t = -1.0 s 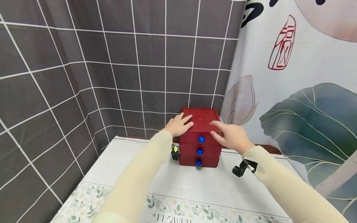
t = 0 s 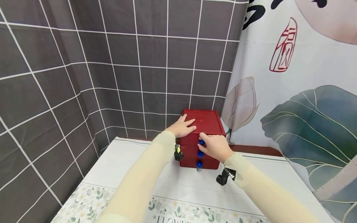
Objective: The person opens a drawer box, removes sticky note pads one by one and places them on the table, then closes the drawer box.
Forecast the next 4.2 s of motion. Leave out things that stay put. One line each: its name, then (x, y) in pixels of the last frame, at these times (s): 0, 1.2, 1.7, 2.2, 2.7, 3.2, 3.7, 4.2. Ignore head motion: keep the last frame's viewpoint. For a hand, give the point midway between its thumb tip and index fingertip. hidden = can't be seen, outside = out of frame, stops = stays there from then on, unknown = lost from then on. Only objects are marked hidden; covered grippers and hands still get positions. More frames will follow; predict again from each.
red drawer with blue knob: (202, 140) (202, 146) (202, 148) (203, 151) (203, 153) (204, 156) stops
right hand: (203, 143) (204, 149) (203, 152) (203, 155) (204, 158) (204, 160) (204, 162) (203, 164)

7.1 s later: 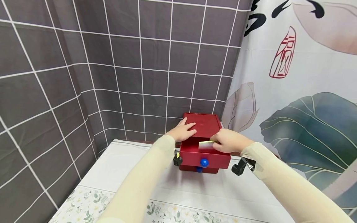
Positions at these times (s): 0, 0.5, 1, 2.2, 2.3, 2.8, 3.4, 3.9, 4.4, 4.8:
yellow sticky note pad: (206, 145) (215, 136) (231, 131) (235, 147) (234, 148) (233, 152) (233, 158) (231, 163) (230, 165) (229, 167)
right hand: (216, 146) (223, 135) (242, 129) (242, 146) (241, 147) (237, 154) (235, 159) (234, 164) (232, 167) (231, 168)

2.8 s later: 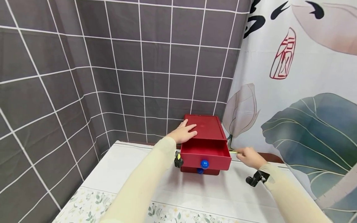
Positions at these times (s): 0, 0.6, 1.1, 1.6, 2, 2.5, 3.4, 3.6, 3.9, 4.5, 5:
yellow sticky note pad: (234, 154) (234, 159) (233, 164) (231, 167) (230, 169) (232, 166) (231, 167) (231, 167) hidden hidden hidden
right hand: (238, 155) (236, 160) (235, 165) (234, 169) (233, 170) (233, 163) (230, 140) (224, 143) (213, 154) (205, 168) (206, 166)

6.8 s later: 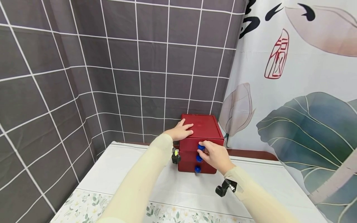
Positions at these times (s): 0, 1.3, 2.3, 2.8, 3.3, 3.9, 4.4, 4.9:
red drawer with blue knob: (199, 157) (199, 157) (199, 158) (199, 160) (199, 163) (201, 167) (201, 170) (201, 171)
right hand: (201, 149) (204, 156) (200, 160) (200, 163) (201, 167) (201, 171) (202, 174) (202, 175)

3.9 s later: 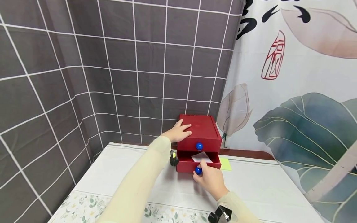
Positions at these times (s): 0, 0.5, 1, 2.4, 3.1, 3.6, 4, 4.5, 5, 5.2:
red drawer with blue knob: (199, 167) (199, 170) (199, 171) (200, 175) stops
right hand: (199, 172) (200, 174) (200, 176) (204, 176) (206, 166) (204, 170) (204, 169) (204, 167) (209, 160) (211, 157)

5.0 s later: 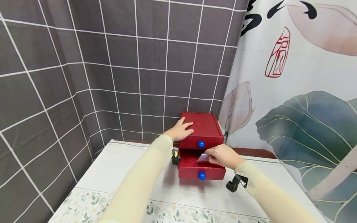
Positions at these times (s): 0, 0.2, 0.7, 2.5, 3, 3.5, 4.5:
white sticky note pad: (204, 159) (208, 157) (224, 148) hidden (240, 162) (241, 164) (237, 163)
right hand: (211, 159) (214, 156) (230, 144) unknown

